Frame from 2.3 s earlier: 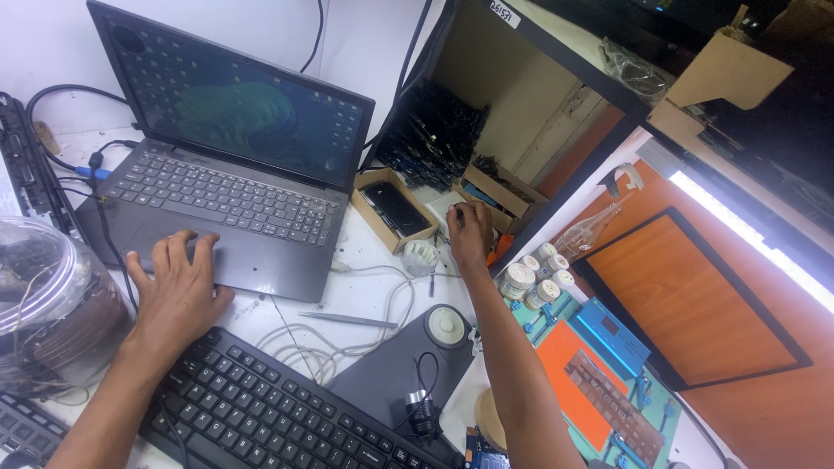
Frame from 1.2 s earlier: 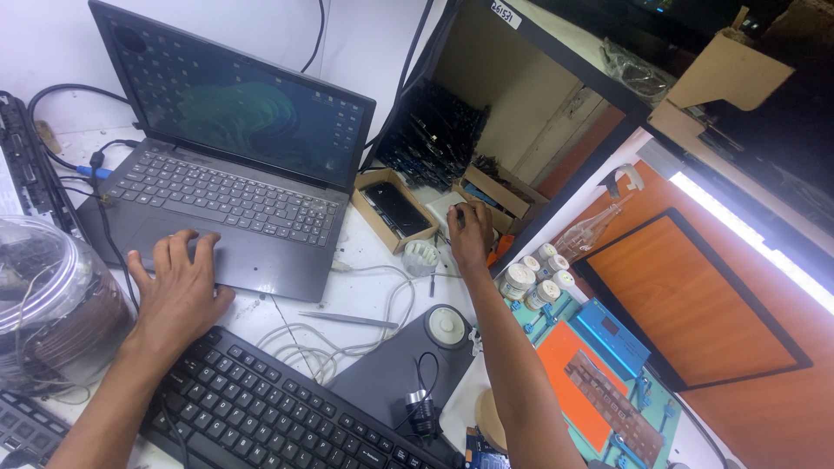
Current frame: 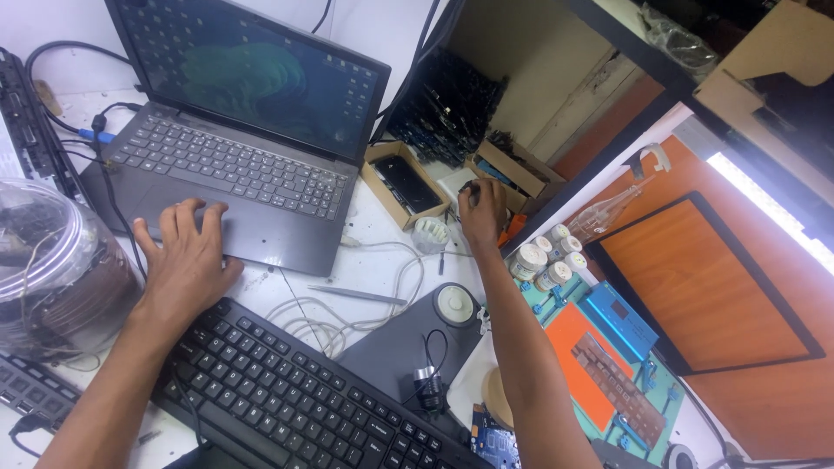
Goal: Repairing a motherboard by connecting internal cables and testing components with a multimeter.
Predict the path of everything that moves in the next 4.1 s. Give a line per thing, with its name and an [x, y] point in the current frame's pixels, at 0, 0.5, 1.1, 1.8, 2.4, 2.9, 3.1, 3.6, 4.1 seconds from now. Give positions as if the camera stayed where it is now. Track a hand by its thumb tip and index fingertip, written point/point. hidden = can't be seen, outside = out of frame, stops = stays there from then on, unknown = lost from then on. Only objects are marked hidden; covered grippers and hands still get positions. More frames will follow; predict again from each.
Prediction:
small black chip: hidden [476, 188] [474, 187] [473, 187] [473, 189] [477, 186] [475, 187] [438, 200] [366, 445]
left hand: [231, 260]/[221, 211] [239, 262]/[226, 211] [235, 262]/[225, 212] [226, 265]/[222, 212] [227, 265]/[222, 211] [227, 264]/[222, 210] [228, 264]/[222, 210] [239, 259]/[234, 204] [379, 456]/[369, 454]
right hand: [470, 191]/[472, 187] [478, 186]/[472, 184] [467, 185]/[470, 184] [473, 185]/[471, 183] [467, 186]/[476, 184] [474, 180]/[480, 182] [475, 178]/[479, 182] [447, 190]/[442, 194] [386, 430]/[376, 405]

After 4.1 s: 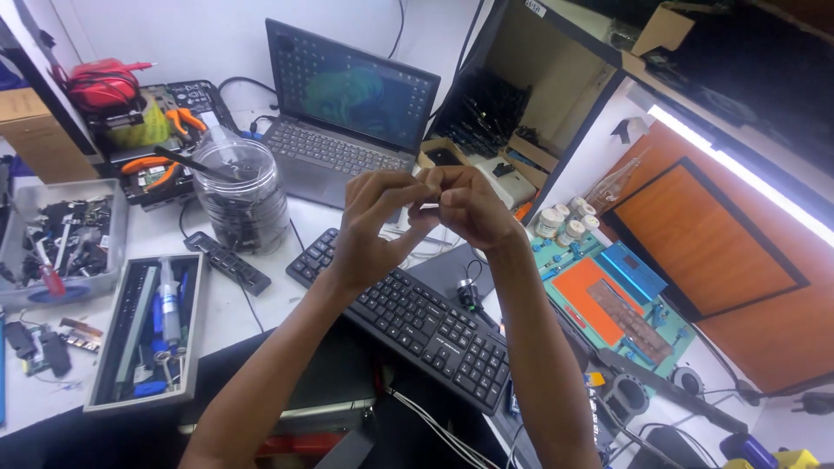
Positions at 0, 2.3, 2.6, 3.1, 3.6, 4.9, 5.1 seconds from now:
small black chip: [429, 206] hidden outside outside outside outside outside
left hand: [434, 216]/[431, 195] [411, 434]/[432, 416] outside outside outside outside outside
right hand: [437, 196]/[432, 197] outside outside outside outside outside outside

